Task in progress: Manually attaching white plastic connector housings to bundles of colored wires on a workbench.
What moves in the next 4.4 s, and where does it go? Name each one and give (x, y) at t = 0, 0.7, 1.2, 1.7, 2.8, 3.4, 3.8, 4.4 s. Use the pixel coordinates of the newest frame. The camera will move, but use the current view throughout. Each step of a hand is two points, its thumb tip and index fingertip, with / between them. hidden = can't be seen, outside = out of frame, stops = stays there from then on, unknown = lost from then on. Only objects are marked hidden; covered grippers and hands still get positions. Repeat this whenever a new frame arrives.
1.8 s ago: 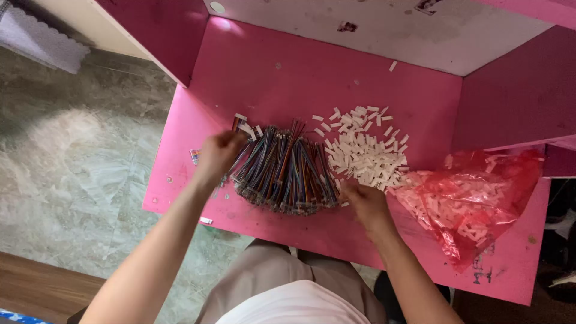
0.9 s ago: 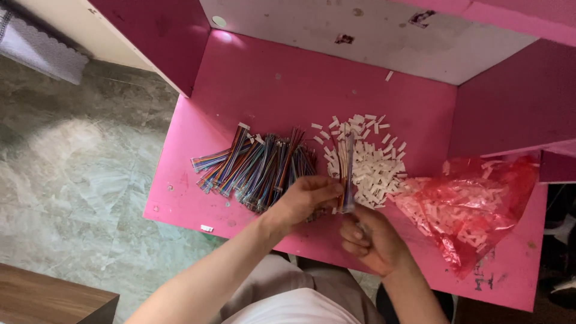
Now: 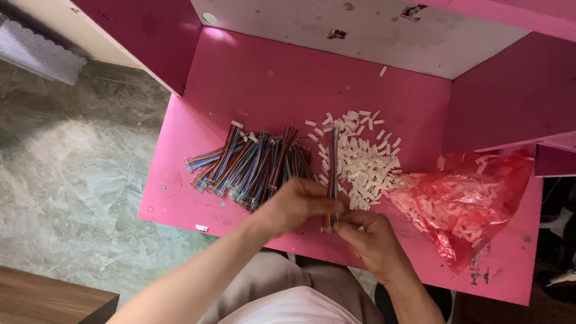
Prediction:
multicolored wire bundle: (331, 180) (316, 224) (309, 229) (309, 226) (295, 217) (293, 235) (286, 232) (285, 228)
left hand: (337, 209)/(344, 205) (341, 191)/(343, 198) (343, 198)/(348, 205) (349, 197)/(351, 207) (320, 191)/(324, 193) (332, 223)/(338, 223) (326, 225)/(328, 227) (326, 226)/(327, 228)
right hand: (340, 229)/(335, 231) (370, 182)/(355, 191) (337, 178)/(335, 178) (357, 180)/(350, 197) (354, 200)/(350, 193) (347, 212)/(344, 206) (348, 216)/(336, 207) (348, 219)/(334, 202)

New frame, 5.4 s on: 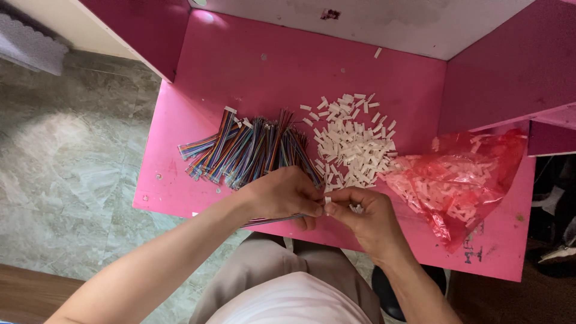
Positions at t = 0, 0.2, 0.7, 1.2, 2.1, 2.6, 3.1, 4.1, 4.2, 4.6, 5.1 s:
multicolored wire bundle: (281, 218) (282, 215) (308, 193) (301, 195) (227, 148) hidden hidden hidden hidden hidden hidden
multicolored wire bundle: hidden hidden hidden hidden (303, 164) (325, 156) (319, 164) (305, 212) (305, 215) (288, 219) (282, 222)
left hand: (321, 211)/(322, 216) (321, 206)/(321, 211) (317, 204)/(309, 219) (308, 200)/(300, 218) (242, 140)/(242, 135) (325, 174)/(325, 183) (321, 172)/(329, 169) (333, 185)/(335, 191) (331, 186)/(332, 193) (320, 187)/(322, 191) (314, 205)/(317, 208)
right hand: (327, 209)/(326, 199) (332, 206)/(329, 199) (326, 200)/(326, 191) (320, 199)/(316, 191) (312, 183)/(323, 180) (341, 204)/(334, 204) (326, 213)/(321, 219) (342, 164)/(344, 191) (344, 164)/(350, 197) (341, 166)/(330, 184) (348, 179)/(332, 171)

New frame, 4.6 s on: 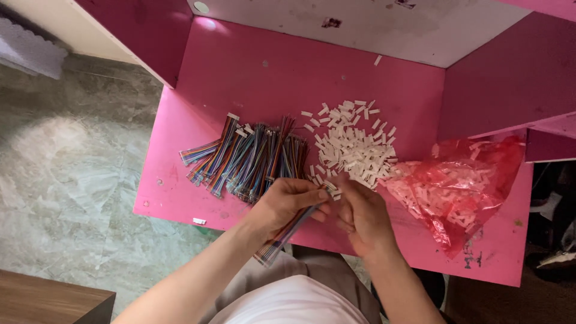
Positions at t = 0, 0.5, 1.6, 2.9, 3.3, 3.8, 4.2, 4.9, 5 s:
multicolored wire bundle: (292, 227) (285, 229) (285, 229) (281, 222) (280, 222) (281, 221) (277, 228) (307, 201) (309, 200)
white plastic connector housing: hidden hidden (333, 215) (331, 213) (331, 213) (330, 212) (325, 217) (323, 204) (321, 202)
left hand: (323, 195)/(325, 199) (318, 214)/(321, 216) (323, 221)/(324, 221) (320, 223)/(320, 224) (322, 223)/(321, 223) (321, 223)/(320, 222) (320, 225)/(319, 231) (313, 206)/(301, 220) (315, 206)/(303, 220)
right hand: (344, 175)/(333, 192) (352, 187)/(335, 179) (331, 205)/(326, 204) (340, 215)/(331, 203) (339, 216)/(332, 202) (337, 216)/(333, 206) (323, 221)/(325, 214) (323, 206)/(324, 199) (320, 203)/(320, 198)

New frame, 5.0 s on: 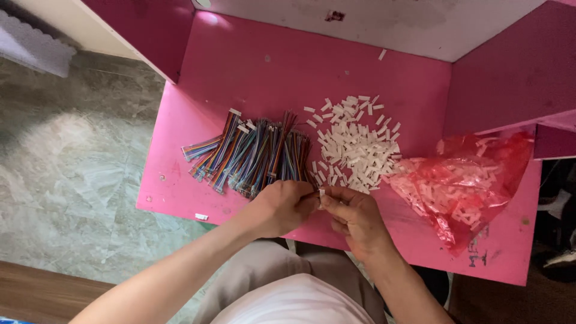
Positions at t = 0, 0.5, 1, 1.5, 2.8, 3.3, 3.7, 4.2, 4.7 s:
multicolored wire bundle: (310, 195) (226, 146) hidden hidden hidden hidden hidden hidden hidden
multicolored wire bundle: (281, 144) (281, 144) (293, 163) (314, 157) (312, 218) (309, 223) (286, 221) (282, 224) (281, 225)
white plastic connector housing: (321, 197) (237, 131) hidden hidden hidden hidden hidden hidden hidden
white plastic connector housing: hidden hidden hidden hidden hidden hidden (333, 190) (333, 201) (326, 204)
left hand: (315, 202)/(303, 216) (243, 142)/(231, 129) (288, 179)/(286, 179) (323, 194)/(327, 199) (337, 194)/(336, 200) (335, 192)/(336, 196) (320, 196)/(323, 196) (315, 210)/(323, 215) (315, 213)/(322, 218)
right hand: (321, 198)/(321, 193) (339, 187)/(337, 191) (301, 178)/(295, 184) (324, 208)/(320, 214) (345, 167)/(353, 202) (333, 179)/(332, 187) (339, 203)/(335, 169) (344, 204)/(325, 199) (329, 219)/(317, 215)

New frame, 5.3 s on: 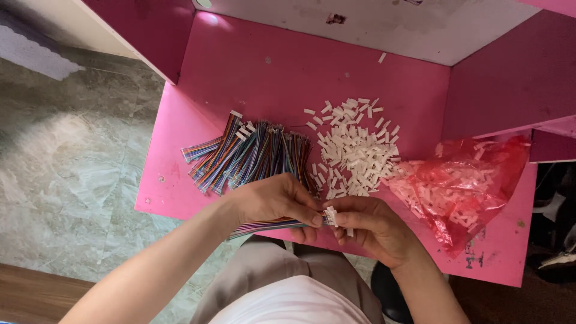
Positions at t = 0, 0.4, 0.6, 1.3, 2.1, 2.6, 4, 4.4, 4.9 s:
multicolored wire bundle: (279, 224) (279, 222) (279, 221) (280, 220) (286, 229) (284, 232) (277, 200) (286, 193) (282, 202)
white plastic connector housing: (331, 216) (331, 214) (331, 215) (332, 215) (332, 215) (327, 211) (330, 203) (335, 197) (330, 200)
left hand: (316, 224)/(320, 230) (318, 222)/(320, 229) (317, 221)/(319, 228) (319, 218)/(321, 218) (324, 223)/(325, 228) (315, 219)/(320, 231) (320, 200)/(316, 210) (318, 197)/(312, 206) (319, 202)/(313, 214)
right hand: (345, 221)/(330, 208) (345, 219)/(333, 207) (347, 218)/(335, 206) (340, 219)/(334, 207) (337, 220)/(333, 208) (331, 218)/(329, 206) (329, 207)/(330, 197) (335, 199)/(335, 188) (330, 202)/(329, 194)

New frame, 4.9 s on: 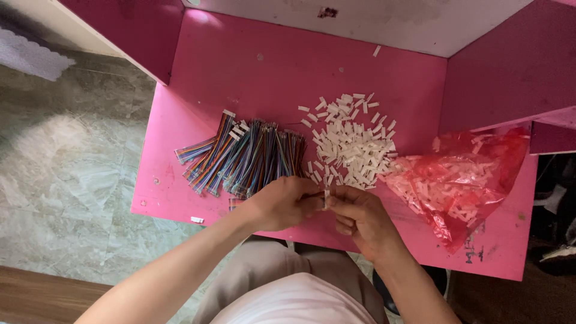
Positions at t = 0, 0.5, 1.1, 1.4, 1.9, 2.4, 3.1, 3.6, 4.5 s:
multicolored wire bundle: (279, 202) (284, 193) (284, 197) (280, 198) (281, 198) (287, 204) (274, 203) (205, 149) (205, 148)
white plastic connector housing: (327, 199) (337, 188) (330, 185) (330, 191) (332, 192) (327, 196) (318, 195) (220, 118) (219, 118)
left hand: (315, 201)/(310, 214) (317, 192)/(316, 192) (302, 196)/(301, 197) (308, 198)/(305, 197) (313, 202)/(306, 199) (310, 205)/(304, 197) (305, 201)/(299, 200) (216, 131)/(214, 129) (294, 175)/(301, 186)
right hand: (327, 200)/(326, 193) (340, 189)/(340, 183) (331, 191)/(333, 187) (332, 190)/(331, 185) (337, 191)/(335, 183) (332, 195)/(329, 189) (321, 195)/(321, 189) (295, 187)/(309, 186) (316, 177)/(321, 188)

